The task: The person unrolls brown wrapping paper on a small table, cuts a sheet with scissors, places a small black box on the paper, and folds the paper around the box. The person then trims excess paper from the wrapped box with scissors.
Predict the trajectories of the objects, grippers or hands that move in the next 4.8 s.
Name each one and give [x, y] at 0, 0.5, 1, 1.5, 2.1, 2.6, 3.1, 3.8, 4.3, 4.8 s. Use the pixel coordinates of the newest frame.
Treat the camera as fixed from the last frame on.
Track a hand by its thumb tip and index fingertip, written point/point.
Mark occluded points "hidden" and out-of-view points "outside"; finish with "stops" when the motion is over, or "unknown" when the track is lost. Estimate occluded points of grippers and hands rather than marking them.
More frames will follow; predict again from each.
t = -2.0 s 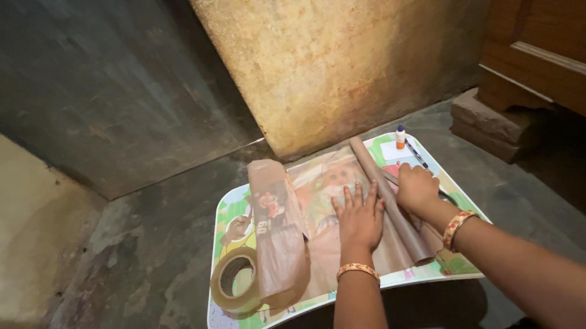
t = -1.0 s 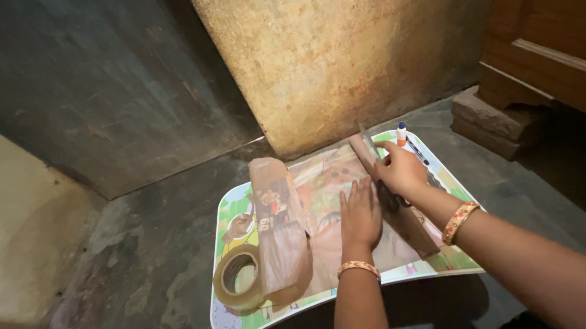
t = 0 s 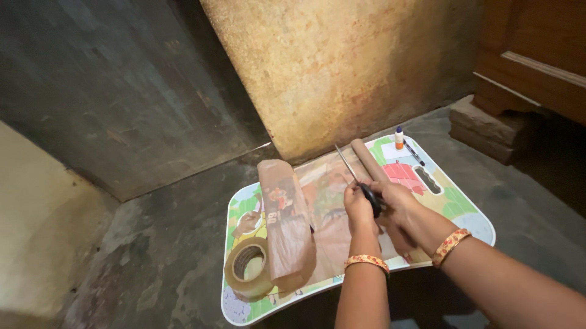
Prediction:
black-handled scissors: [362, 187] [368, 197] [397, 178] [389, 179] [383, 182] [382, 182] [379, 180] [383, 204] [386, 204] [376, 199]
sheet of brown wrapping paper: [328, 212] [328, 212] [328, 212] [328, 212] [328, 211] [328, 208] [324, 204] stops
small black printed box: [282, 201] [282, 201] [282, 201] [282, 201] [278, 192] [277, 186] [271, 196] [277, 193] stops
left hand: [359, 189]/[362, 180] [367, 200]/[366, 191] [380, 207]/[360, 188] [366, 204]/[343, 190] [303, 198]/[276, 183] [292, 192]/[272, 176] [309, 183]/[292, 163] [383, 224]/[367, 197] [381, 225]/[368, 200] [371, 212]/[374, 202]
right hand: [369, 184]/[365, 186] [370, 202]/[369, 196] [393, 191]/[408, 181] [388, 196]/[401, 186] [386, 196]/[396, 187] [384, 191]/[394, 182] [383, 188]/[390, 178] [372, 202]/[385, 201] [372, 202]/[378, 205] [379, 202]/[376, 200]

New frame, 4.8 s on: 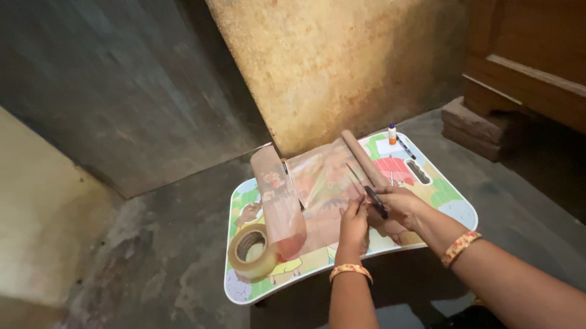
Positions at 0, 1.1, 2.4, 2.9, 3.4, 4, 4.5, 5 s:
black-handled scissors: [370, 194] [364, 181] [379, 195] [408, 219] [406, 221] [402, 236] [401, 238] [397, 227]
left hand: [365, 206]/[368, 197] [357, 191]/[364, 190] [367, 174]/[373, 185] [383, 231]/[380, 229] [386, 222]/[386, 220] [373, 221]/[375, 221] [374, 212]/[371, 210] [366, 211]/[364, 208]
right hand: [372, 196]/[370, 194] [370, 185]/[371, 183] [383, 206]/[381, 210] [400, 228]/[405, 237] [396, 220]/[407, 236] [394, 235]/[406, 249] [393, 238]/[401, 251] [387, 228]/[400, 244]

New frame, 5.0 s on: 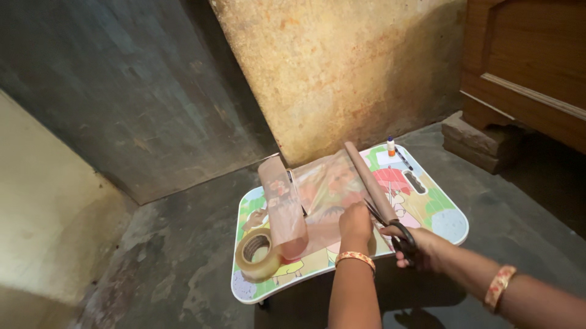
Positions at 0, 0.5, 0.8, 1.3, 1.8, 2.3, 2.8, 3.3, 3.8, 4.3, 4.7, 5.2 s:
black-handled scissors: [393, 228] [403, 226] [403, 228] [407, 239] [406, 249] [405, 249] [401, 249] [401, 248] [399, 247] [396, 244] [393, 235] [386, 225]
left hand: [365, 215]/[363, 212] [364, 211]/[362, 210] [363, 215]/[361, 210] [371, 229]/[371, 218] [367, 228]/[367, 224] [364, 227]/[366, 223] [370, 227]/[373, 226] stops
right hand: [383, 230]/[396, 245] [396, 222]/[414, 236] [396, 222]/[419, 239] [399, 231]/[414, 249] [399, 241]/[418, 262] [398, 242]/[415, 263] [392, 242]/[407, 263] [392, 241]/[405, 261] [389, 241]/[400, 257] [387, 238]/[397, 254] [385, 231]/[398, 248] [376, 219]/[389, 233]

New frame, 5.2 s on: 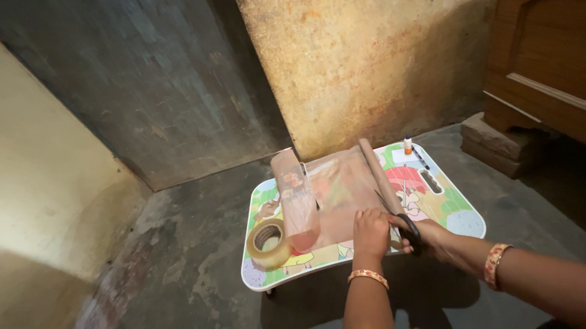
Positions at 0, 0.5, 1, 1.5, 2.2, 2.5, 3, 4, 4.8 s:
black-handled scissors: [398, 222] [392, 209] [384, 198] [383, 194] [379, 185] [376, 179] [371, 173] [363, 161] [359, 147]
sheet of brown wrapping paper: [333, 196] [333, 197] [331, 196] [331, 198] [329, 200] [328, 200] [329, 204] stops
left hand: [385, 220]/[386, 221] [384, 224]/[385, 225] [389, 222]/[387, 218] [386, 226]/[386, 211] [376, 218]/[363, 203] [378, 221]/[362, 200] [379, 223]/[364, 200] [372, 212]/[363, 192] [376, 213]/[359, 183]
right hand: [389, 216]/[401, 231] [383, 203]/[396, 219] [377, 192]/[386, 206] [375, 186]/[383, 199] [371, 180]/[382, 193] [367, 174]/[377, 186] [364, 167]/[373, 178] [355, 155]/[363, 165] [354, 148]/[361, 160]

